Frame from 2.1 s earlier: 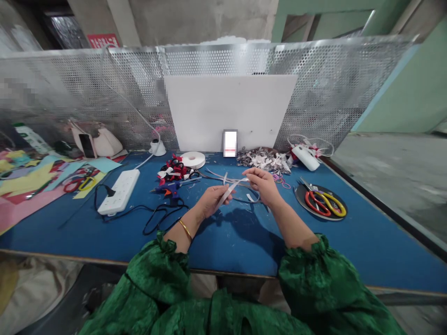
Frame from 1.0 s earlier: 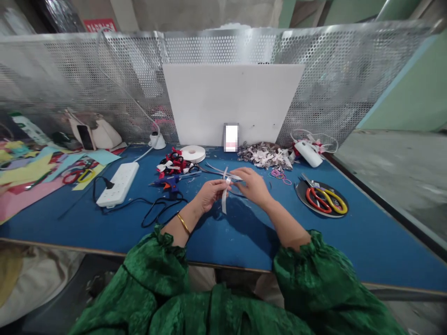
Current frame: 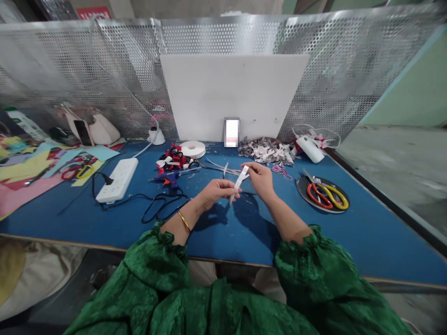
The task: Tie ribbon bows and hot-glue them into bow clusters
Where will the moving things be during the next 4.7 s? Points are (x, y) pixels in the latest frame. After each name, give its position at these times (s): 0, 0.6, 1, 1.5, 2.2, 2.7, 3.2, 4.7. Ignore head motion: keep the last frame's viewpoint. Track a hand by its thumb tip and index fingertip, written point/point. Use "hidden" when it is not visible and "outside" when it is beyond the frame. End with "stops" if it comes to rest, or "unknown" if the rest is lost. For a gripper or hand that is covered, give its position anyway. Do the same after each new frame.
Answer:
white ribbon strip: (239, 182) (222, 171) (220, 174) (223, 179) (234, 184) (234, 184) (233, 183) (229, 174)
left hand: (240, 191)/(241, 192) (218, 167)/(215, 156) (219, 169)/(215, 157) (228, 180)/(224, 165) (235, 188)/(238, 177) (237, 191)/(240, 180) (234, 186)/(239, 176) (229, 178)/(230, 170)
right hand: (248, 169)/(241, 166) (230, 180)/(229, 174) (226, 184)/(222, 184) (227, 184)/(222, 186) (233, 174)/(236, 177) (241, 170)/(241, 176) (235, 175)/(232, 177) (230, 177)/(230, 182)

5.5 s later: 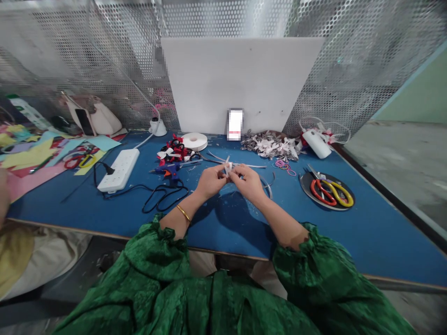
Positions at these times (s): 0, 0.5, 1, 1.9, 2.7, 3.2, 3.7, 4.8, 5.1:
white ribbon strip: (228, 169) (230, 173) (231, 171) (235, 176) (230, 169) (231, 170) (227, 171) (231, 173) (231, 173)
right hand: (231, 172)/(234, 182) (233, 179)/(238, 184) (231, 175)/(235, 184) (228, 175)/(227, 174) (235, 171)/(238, 176) (237, 170)/(239, 175) (230, 178)/(228, 182) (230, 173)/(231, 175) (231, 170)/(233, 173)

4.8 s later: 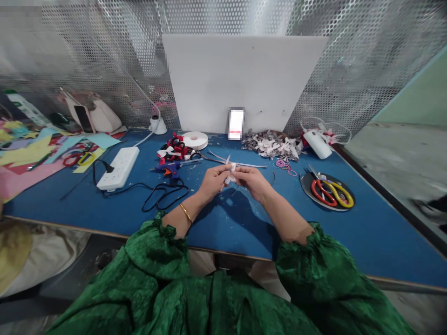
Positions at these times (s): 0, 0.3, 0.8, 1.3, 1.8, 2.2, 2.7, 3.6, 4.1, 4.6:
white ribbon strip: (231, 172) (231, 172) (233, 170) (230, 167) (232, 169) (238, 175) (235, 172) (226, 167) (233, 174) (240, 179)
left hand: (232, 172)/(236, 165) (234, 174)/(236, 165) (235, 177)/(234, 163) (233, 174)/(229, 161) (235, 173)/(233, 162) (238, 181)/(240, 167) (236, 177)/(236, 162) (226, 165)/(224, 154) (231, 171)/(229, 160) (236, 180)/(238, 169)
right hand: (230, 173)/(232, 174) (232, 169)/(234, 173) (233, 168)/(236, 174) (235, 171)/(233, 173) (247, 160)/(245, 158) (244, 166)/(235, 165) (239, 168)/(236, 160) (228, 174)/(230, 174) (229, 174)/(226, 174) (243, 168)/(237, 170)

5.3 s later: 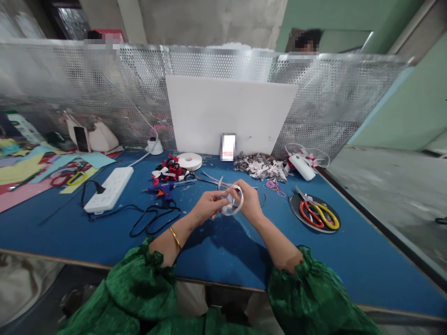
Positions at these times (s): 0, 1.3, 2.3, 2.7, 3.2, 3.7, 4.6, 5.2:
white ribbon strip: (231, 200) (231, 201) (216, 191) (223, 190) (226, 190) (225, 194) stops
left hand: (232, 201)/(235, 197) (231, 201)/(237, 196) (218, 185)/(218, 178) (225, 191)/(225, 182) (228, 198)/(228, 185) (226, 198)/(227, 186) (229, 203)/(232, 190) (231, 199)/(232, 193)
right hand: (230, 190)/(232, 193) (236, 190)/(228, 190) (222, 200)/(216, 195) (226, 193)/(227, 197) (227, 192)/(228, 195) (229, 195)/(232, 201) (228, 192)/(230, 197) (223, 201)/(221, 194)

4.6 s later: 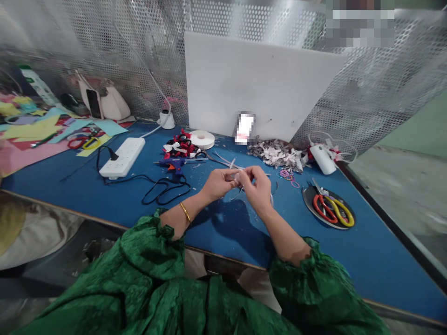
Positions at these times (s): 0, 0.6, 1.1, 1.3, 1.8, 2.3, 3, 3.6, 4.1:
left hand: (241, 184)/(245, 172) (245, 180)/(246, 174) (243, 179)/(243, 168) (242, 179)/(242, 167) (237, 172)/(236, 162) (241, 177)/(241, 168) (239, 182)/(245, 172) (243, 177)/(242, 167) (242, 174)/(241, 164)
right hand: (242, 173)/(243, 178) (235, 181)/(233, 174) (241, 172)/(242, 175) (243, 173)/(241, 173) (254, 165)/(251, 171) (240, 174)/(236, 178) (242, 176)/(245, 172) (241, 172)/(236, 174) (243, 169)/(247, 174)

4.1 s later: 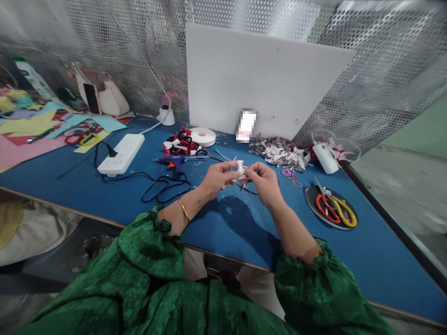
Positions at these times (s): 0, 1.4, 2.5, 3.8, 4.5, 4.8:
white ribbon strip: (240, 170) (238, 170) (238, 173) (242, 177) stops
left hand: (244, 173)/(243, 162) (242, 175)/(242, 168) (239, 166)/(243, 166) (241, 169)/(242, 174) (243, 176)/(240, 181) (246, 175)/(242, 179)
right hand: (245, 168)/(249, 173) (239, 176)/(242, 183) (249, 168)/(250, 173) (246, 167)/(248, 174) (246, 168)/(251, 176) (243, 170)/(247, 177)

